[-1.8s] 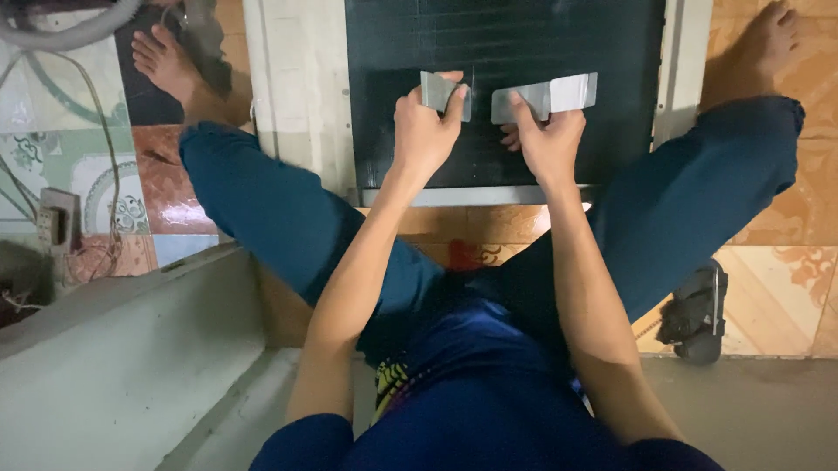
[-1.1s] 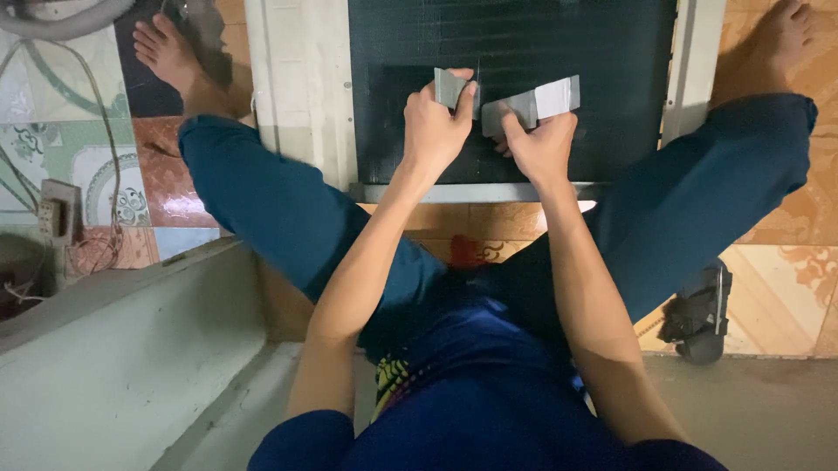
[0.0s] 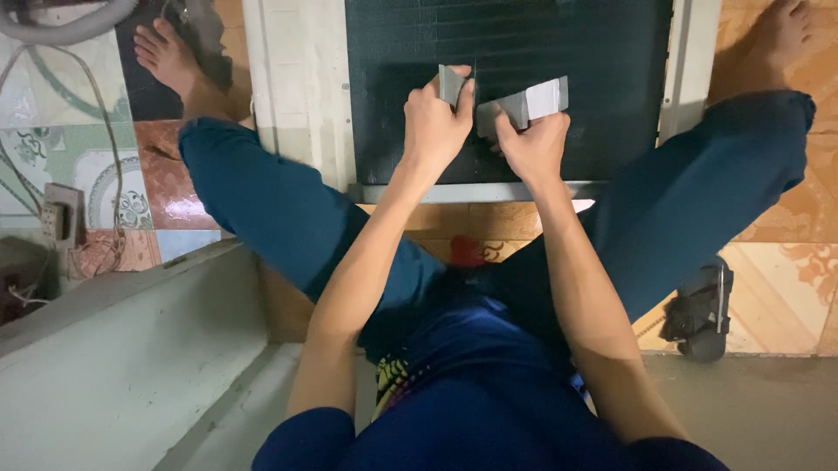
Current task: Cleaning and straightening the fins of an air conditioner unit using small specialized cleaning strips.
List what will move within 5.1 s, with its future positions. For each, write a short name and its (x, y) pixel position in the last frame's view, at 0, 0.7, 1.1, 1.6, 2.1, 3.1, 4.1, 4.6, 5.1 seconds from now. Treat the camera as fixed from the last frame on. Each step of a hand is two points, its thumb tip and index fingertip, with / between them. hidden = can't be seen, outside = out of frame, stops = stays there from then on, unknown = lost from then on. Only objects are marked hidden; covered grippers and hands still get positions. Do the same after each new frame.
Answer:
small gray metal strip: (453, 86) (453, 83) (453, 85) (455, 86) (459, 84) (460, 85) (462, 73) stops
long metal strip with white label: (522, 107) (529, 112) (524, 118) (520, 121) (512, 118) (519, 98) (523, 91) (511, 86) (518, 87)
right hand: (501, 109)/(505, 123) (506, 112)/(513, 121) (497, 119)/(507, 123) (496, 120)/(506, 122) (490, 117)/(496, 125) (494, 99)/(495, 116) (497, 91)/(499, 104) (490, 93)/(499, 114) (493, 87)/(494, 106)

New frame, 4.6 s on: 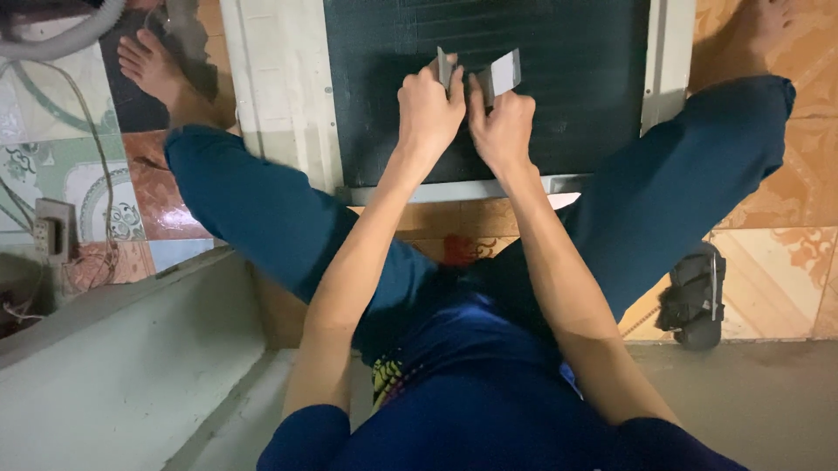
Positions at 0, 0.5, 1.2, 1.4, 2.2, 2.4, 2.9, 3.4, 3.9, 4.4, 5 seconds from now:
long metal strip with white label: (495, 79) (501, 79) (512, 76) (507, 75) (503, 68) (519, 67) (507, 71) (498, 67) (497, 63) (495, 65) (501, 67)
left hand: (457, 73)/(456, 65) (456, 70)/(454, 60) (468, 57)/(466, 80) (462, 59)/(462, 81) (457, 65)/(456, 84) (453, 67)/(454, 81) (448, 66)/(450, 72) (451, 69)/(450, 83) (449, 69)/(451, 89) (451, 70)/(451, 88) (451, 70)/(451, 78)
right hand: (474, 86)/(484, 106) (476, 79)/(478, 98) (488, 74)/(487, 89) (485, 73)/(488, 94) (481, 67)/(484, 89) (497, 66)/(497, 82) (486, 72)/(491, 94) (478, 72)/(486, 86) (475, 64)/(484, 88) (473, 70)/(480, 91) (479, 66)/(481, 98)

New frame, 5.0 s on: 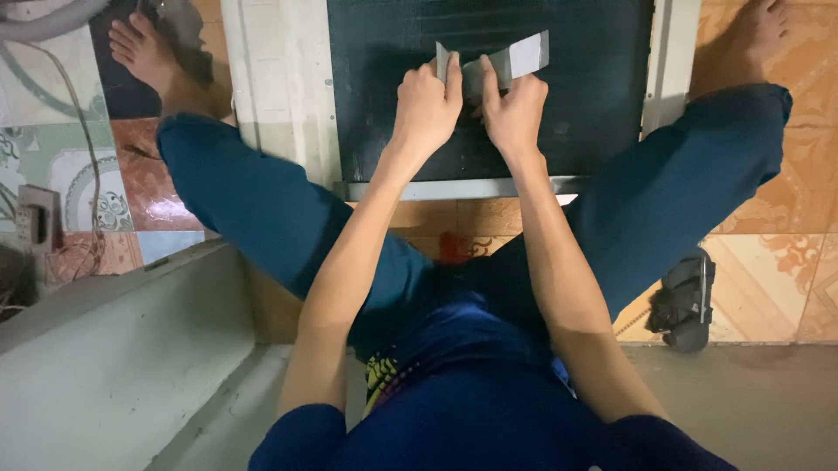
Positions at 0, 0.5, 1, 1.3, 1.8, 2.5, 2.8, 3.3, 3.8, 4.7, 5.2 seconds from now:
long metal strip with white label: (507, 64) (510, 64) (514, 63) (509, 63) (506, 64) (523, 69) (510, 72) (510, 72) (492, 65) (510, 79) (532, 72)
left hand: (456, 64)/(456, 73) (457, 63)/(457, 80) (456, 61)/(455, 89) (457, 63)/(456, 83) (459, 65)/(458, 81) (462, 74)/(459, 92) (459, 76)/(459, 83) (458, 75)/(458, 89) (461, 75)/(459, 95) (462, 75)/(458, 92) (460, 71)/(455, 100)
right hand: (484, 62)/(485, 95) (484, 64)/(487, 71) (491, 62)/(495, 73) (488, 61)/(494, 91) (484, 64)/(486, 83) (499, 64)/(498, 87) (489, 71)/(494, 92) (487, 70)/(492, 89) (470, 70)/(481, 87) (487, 76)/(488, 106) (508, 62)/(506, 110)

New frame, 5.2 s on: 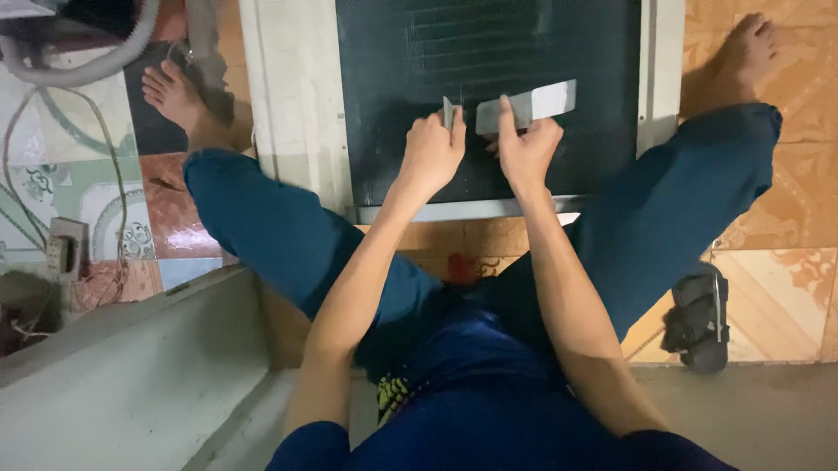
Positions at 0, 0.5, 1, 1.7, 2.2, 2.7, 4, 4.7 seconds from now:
long metal strip with white label: (526, 107) (524, 117) (513, 134) (508, 140) (498, 136) (500, 138) (494, 127) (512, 117)
left hand: (460, 107)/(456, 133) (459, 93)/(458, 120) (459, 93)/(458, 122) (460, 96)/(461, 127) (461, 106)/(460, 120) (459, 105)/(460, 116) stops
right hand: (504, 98)/(504, 142) (495, 108)/(512, 149) (488, 127)/(496, 134) (486, 135)/(493, 149) (479, 133)/(488, 152) (480, 134)/(490, 160) (475, 128)/(489, 156) (492, 114)/(492, 136)

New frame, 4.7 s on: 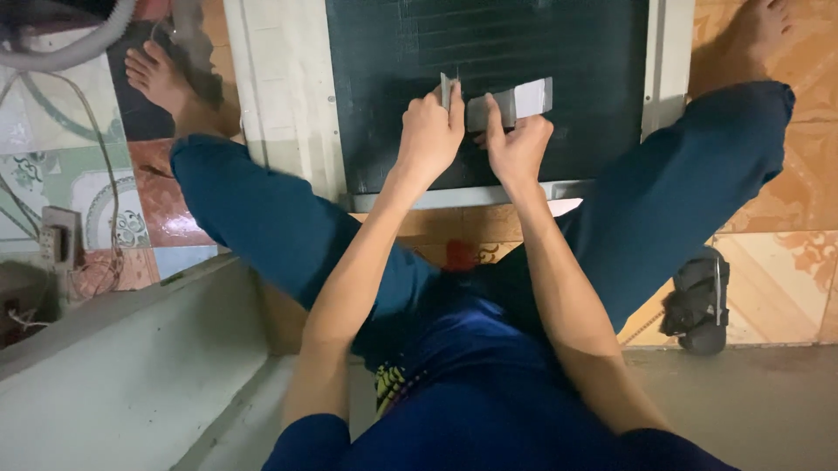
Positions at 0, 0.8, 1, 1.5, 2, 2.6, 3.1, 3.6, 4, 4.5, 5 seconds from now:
long metal strip with white label: (511, 103) (500, 106) (494, 97) (504, 94) (506, 93) (501, 89) (502, 82) (510, 79) (540, 83) (513, 94) (507, 95)
left hand: (458, 93)/(457, 99) (460, 83)/(458, 85) (461, 83)/(459, 87) (458, 84)/(457, 94) (457, 81)/(455, 95) (456, 84)/(454, 94) (458, 87)/(456, 87) (455, 74)/(456, 82) (457, 72)/(455, 96) (454, 75)/(458, 101) (453, 88)/(453, 94)
right hand: (490, 100)/(490, 125) (477, 105)/(489, 137) (475, 106)/(489, 126) (481, 91)/(486, 127) (487, 89)/(492, 121) (480, 86)/(488, 125) (480, 82)/(485, 105) (482, 72)/(480, 112) (519, 73)/(509, 99) (492, 85)/(496, 129) (483, 91)/(488, 116)

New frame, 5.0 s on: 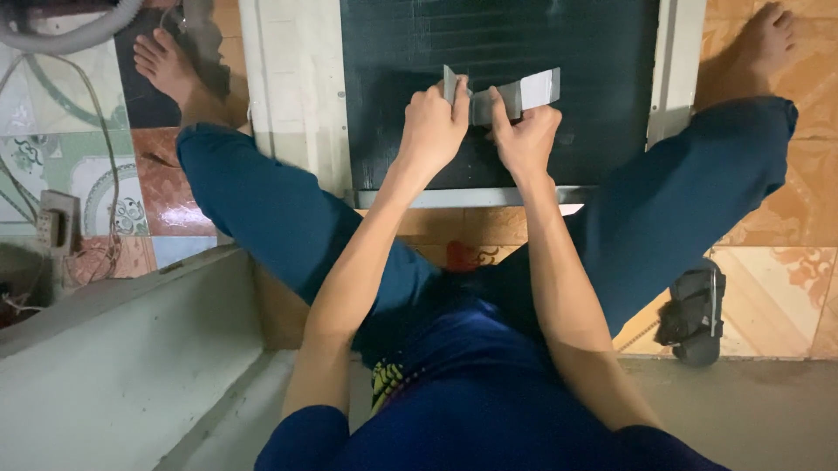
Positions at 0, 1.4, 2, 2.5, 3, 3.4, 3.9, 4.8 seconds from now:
small gray metal strip: (452, 85) (449, 98) (454, 92) (457, 83) (462, 73) (460, 72) (462, 69) (442, 71)
long metal strip with white label: (517, 97) (524, 89) (522, 92) (521, 84) (501, 81) (518, 84) (521, 85) (543, 77)
left hand: (464, 88)/(464, 95) (462, 91)/(461, 112) (463, 82)/(463, 100) (469, 85)/(467, 94) (471, 78)/(467, 82) (473, 74)/(470, 85) (474, 73)/(469, 76) (454, 62)/(458, 42)
right hand: (493, 92)/(497, 117) (501, 85)/(500, 119) (499, 84)/(499, 124) (498, 82)/(504, 107) (482, 99)/(496, 109) (498, 83)/(499, 102) (497, 82)/(496, 108) (522, 61)/(508, 102)

